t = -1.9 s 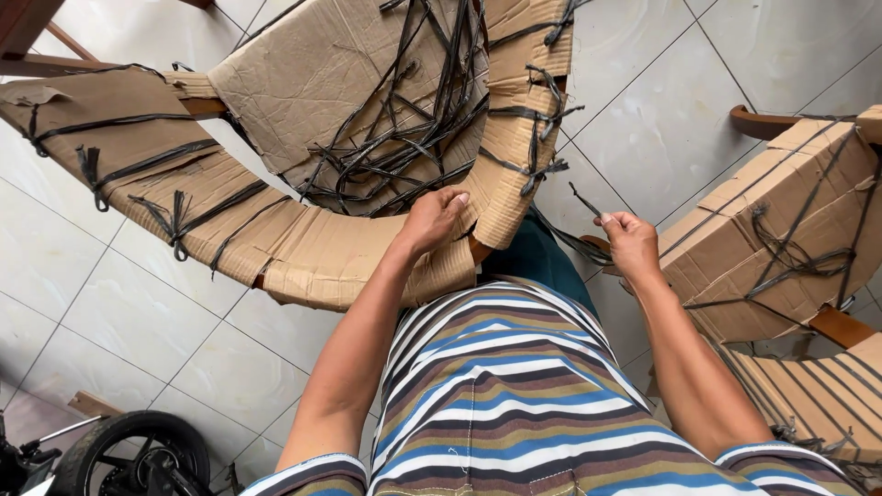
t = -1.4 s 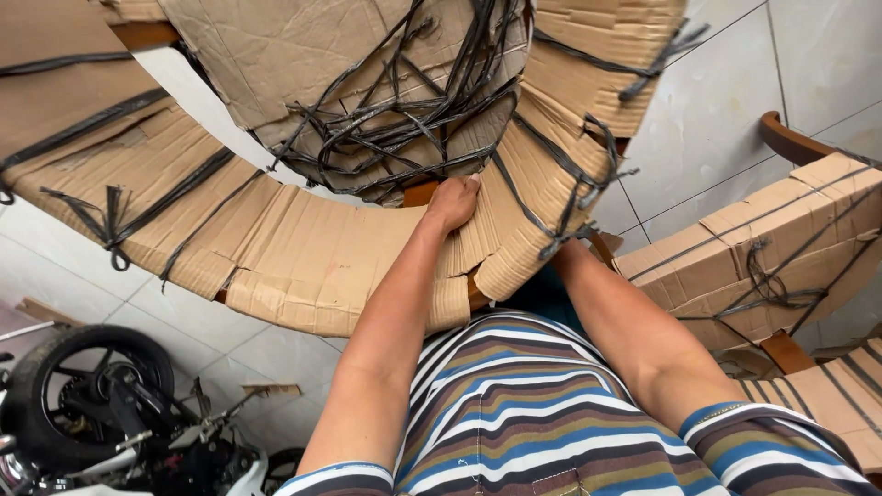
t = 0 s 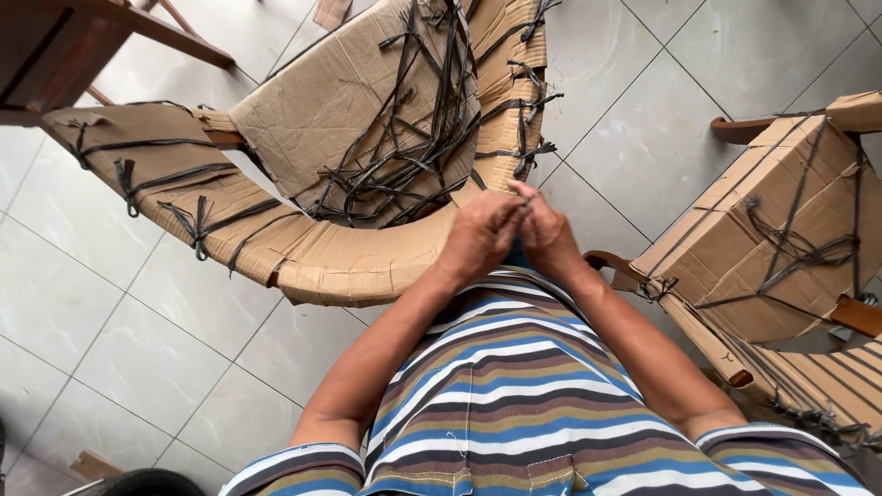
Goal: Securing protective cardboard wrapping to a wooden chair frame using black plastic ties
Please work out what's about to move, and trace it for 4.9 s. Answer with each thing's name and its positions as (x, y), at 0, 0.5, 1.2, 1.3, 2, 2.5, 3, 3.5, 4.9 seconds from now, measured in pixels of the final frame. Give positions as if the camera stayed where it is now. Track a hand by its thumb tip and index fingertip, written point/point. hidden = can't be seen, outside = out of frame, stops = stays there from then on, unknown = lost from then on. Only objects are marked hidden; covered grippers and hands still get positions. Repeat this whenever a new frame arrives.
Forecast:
black plastic tie: (521, 204) (528, 186) (508, 171) (521, 197) (509, 185) (496, 182) (503, 198) (530, 198) (500, 167)
left hand: (526, 214)/(527, 209) (515, 185)/(527, 179) (500, 189)/(503, 184) (519, 203)/(524, 199) (511, 181)/(500, 199) (500, 171)/(496, 179) (505, 204)/(500, 204) (501, 186)/(500, 199) (504, 186)/(492, 159)
right hand: (522, 215)/(507, 182) (524, 185)/(515, 200) (544, 212)/(536, 204) (532, 219)/(524, 210) (522, 196)/(526, 179) (500, 205)/(503, 208) (512, 196)/(506, 198) (577, 210)/(573, 221) (511, 182)/(516, 183)

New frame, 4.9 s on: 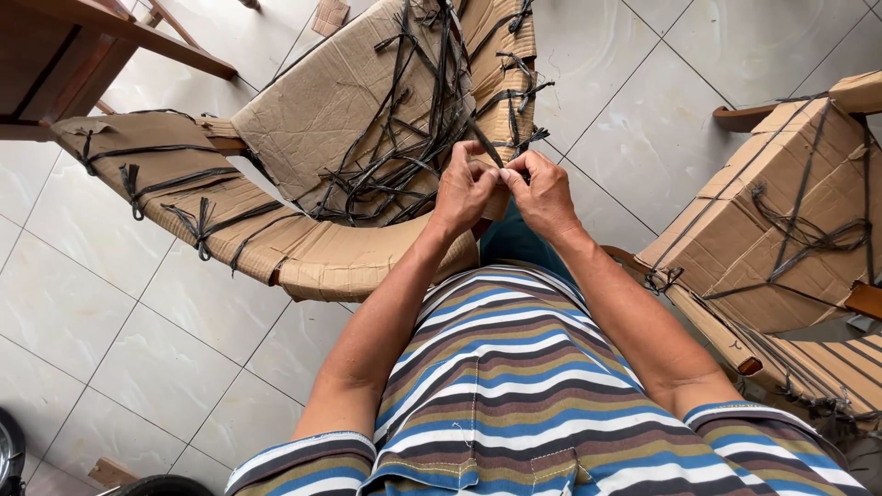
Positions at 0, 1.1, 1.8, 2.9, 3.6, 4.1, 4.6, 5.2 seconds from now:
black plastic tie: (493, 157) (497, 174) (505, 179) (488, 171) stops
black plastic tie: hidden hidden hidden hidden (411, 163) (359, 165) (425, 246) (498, 201)
left hand: (497, 174)/(484, 148) (501, 185)/(500, 178) (482, 184)/(476, 188) (420, 224)/(402, 230) (394, 217)/(384, 232) (401, 222)/(349, 206) (401, 227)/(400, 226) (322, 204)/(319, 233)
right hand: (503, 169)/(508, 170) (506, 175)/(503, 180) (525, 165)/(532, 178) (401, 125)/(401, 127) (417, 175)/(418, 176) (373, 165)/(363, 158) (445, 234)/(436, 225) (664, 163)/(658, 154)

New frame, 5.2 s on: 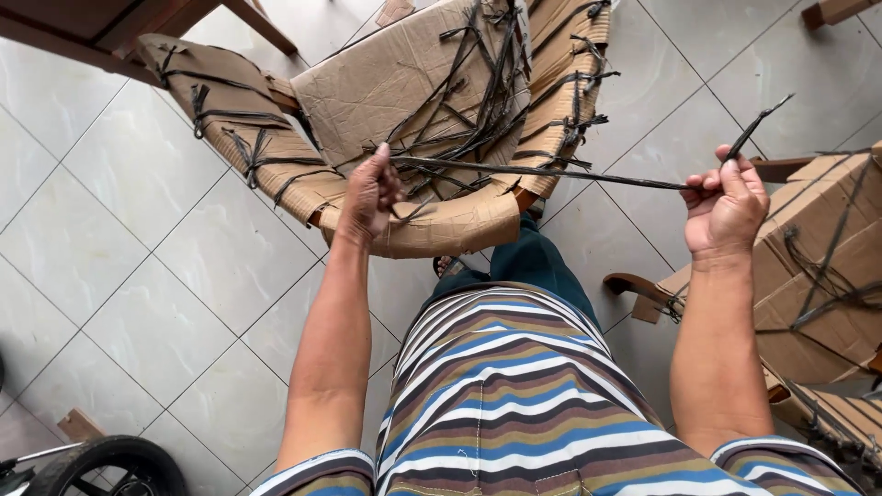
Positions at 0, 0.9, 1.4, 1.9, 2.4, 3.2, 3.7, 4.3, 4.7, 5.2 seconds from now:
black plastic tie: (558, 172) (499, 226) (589, 290) (583, 236) (580, 253) (534, 261) (556, 255) (559, 271) (497, 299) (478, 197)
left hand: (386, 147)/(378, 175) (495, 223)/(484, 232) (497, 234)/(482, 183) (581, 298)/(574, 225) (430, 255)/(431, 273) (473, 223)/(468, 229) (482, 202)/(469, 215) (476, 198)/(457, 209) (460, 206)/(444, 216) (483, 197)/(476, 200)
right hand: (728, 161)/(722, 151) (507, 230)/(496, 230) (614, 230)/(599, 233) (594, 214)/(578, 212) (733, 233)/(734, 213) (553, 249)/(540, 259) (563, 254)/(563, 258) (563, 277)/(558, 283) (508, 270)/(502, 271) (476, 252)/(480, 249)

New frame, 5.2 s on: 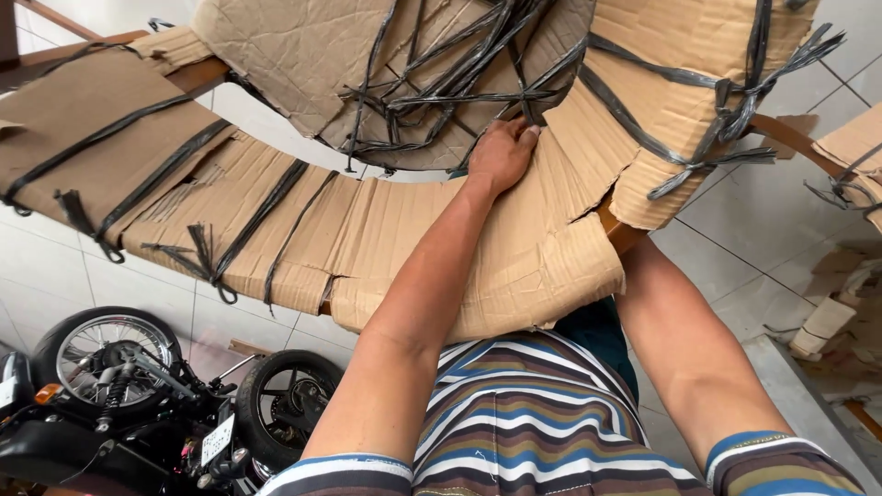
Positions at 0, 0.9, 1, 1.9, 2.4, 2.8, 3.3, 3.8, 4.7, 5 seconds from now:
black plastic tie: (528, 116) (539, 284) (539, 299) (564, 249) (574, 236) (577, 258) (610, 320) (587, 264) (572, 239) (556, 241)
left hand: (536, 128)/(525, 121) (539, 205)/(544, 205) (545, 230)/(549, 233) (593, 271)/(561, 281) (588, 249)/(559, 258) (591, 254)/(557, 264) (589, 271)/(576, 264) (588, 256)/(574, 253) (596, 230)/(571, 223) (589, 224)/(575, 207)
right hand: (540, 201)/(544, 187) (603, 277)/(590, 275) (600, 296)/(585, 293) (594, 304)/(589, 297) (587, 291)/(588, 310) (595, 330)/(585, 358) (661, 377)/(638, 404) (577, 308)/(603, 259) (573, 263)/(571, 261) (564, 271)/(559, 277)

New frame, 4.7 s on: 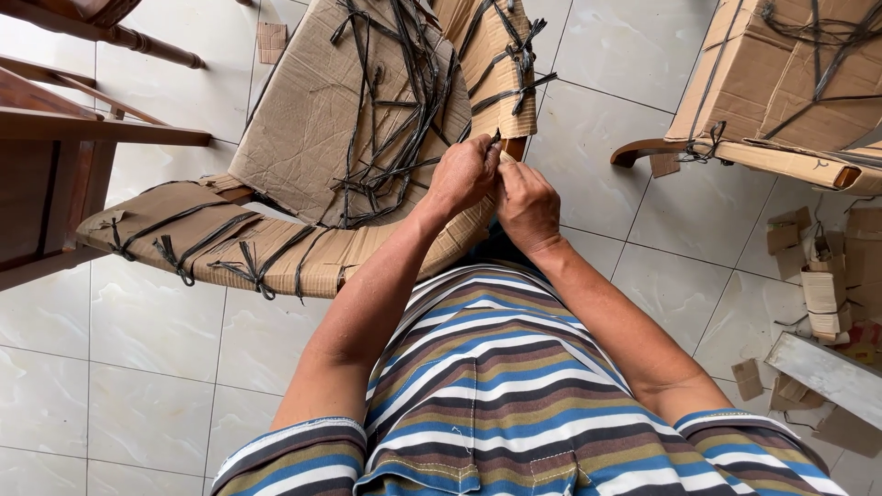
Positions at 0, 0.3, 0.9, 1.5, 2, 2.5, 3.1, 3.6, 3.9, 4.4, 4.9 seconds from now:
black plastic tie: (493, 163) (489, 177) (489, 189) (492, 181) (519, 195) (509, 161) (496, 157) (492, 159) (487, 163) (492, 174) (488, 166)
left hand: (501, 146)/(493, 161) (499, 150)/(493, 156) (492, 200)/(481, 187) (471, 188)/(462, 191) (505, 161)/(507, 175) (508, 180)/(508, 180) (503, 171)/(503, 175) (491, 173)/(479, 145) (493, 180)/(481, 141) (494, 182)/(486, 151) (499, 184)/(494, 177)
right hand: (502, 178)/(498, 173) (504, 196)/(502, 200) (493, 187)/(487, 192) (523, 181)/(521, 184) (555, 214)/(555, 227) (556, 127)/(528, 136) (514, 164)/(505, 169) (502, 168)/(504, 164) (501, 167)/(498, 162) (497, 179)/(496, 178) (500, 172)/(500, 173)

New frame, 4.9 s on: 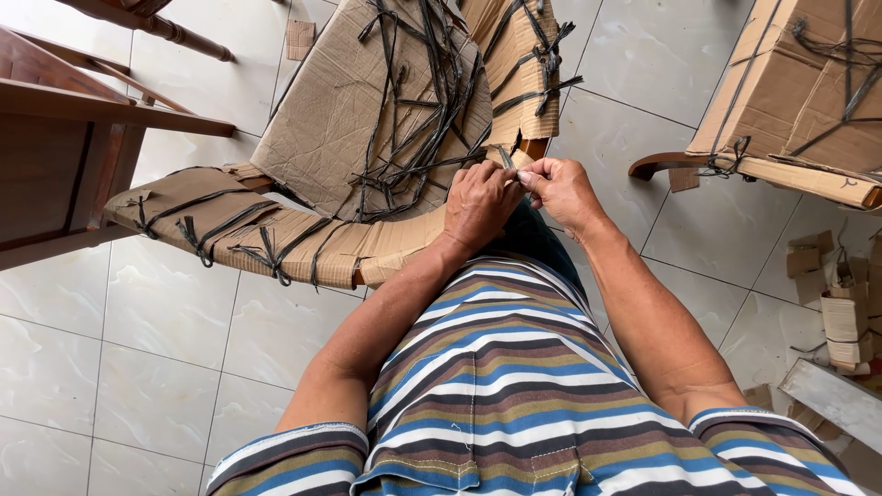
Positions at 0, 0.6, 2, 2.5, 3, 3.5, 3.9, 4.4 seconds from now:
black plastic tie: hidden hidden hidden (479, 147) (321, 104) (433, 183) (435, 253) (424, 235)
left hand: (518, 183)/(514, 176) (510, 196)/(505, 197) (398, 221)/(394, 239) (390, 228)/(387, 238) (389, 234)/(386, 238) (384, 206)/(412, 204) (318, 237)/(323, 242) (234, 311)/(254, 309)
right hand: (520, 172)/(520, 173) (534, 157)/(544, 169) (418, 136)/(422, 141) (449, 172)/(454, 160) (324, 102)/(313, 96) (433, 155)/(408, 160) (476, 174)/(454, 192) (560, 73)/(552, 101)

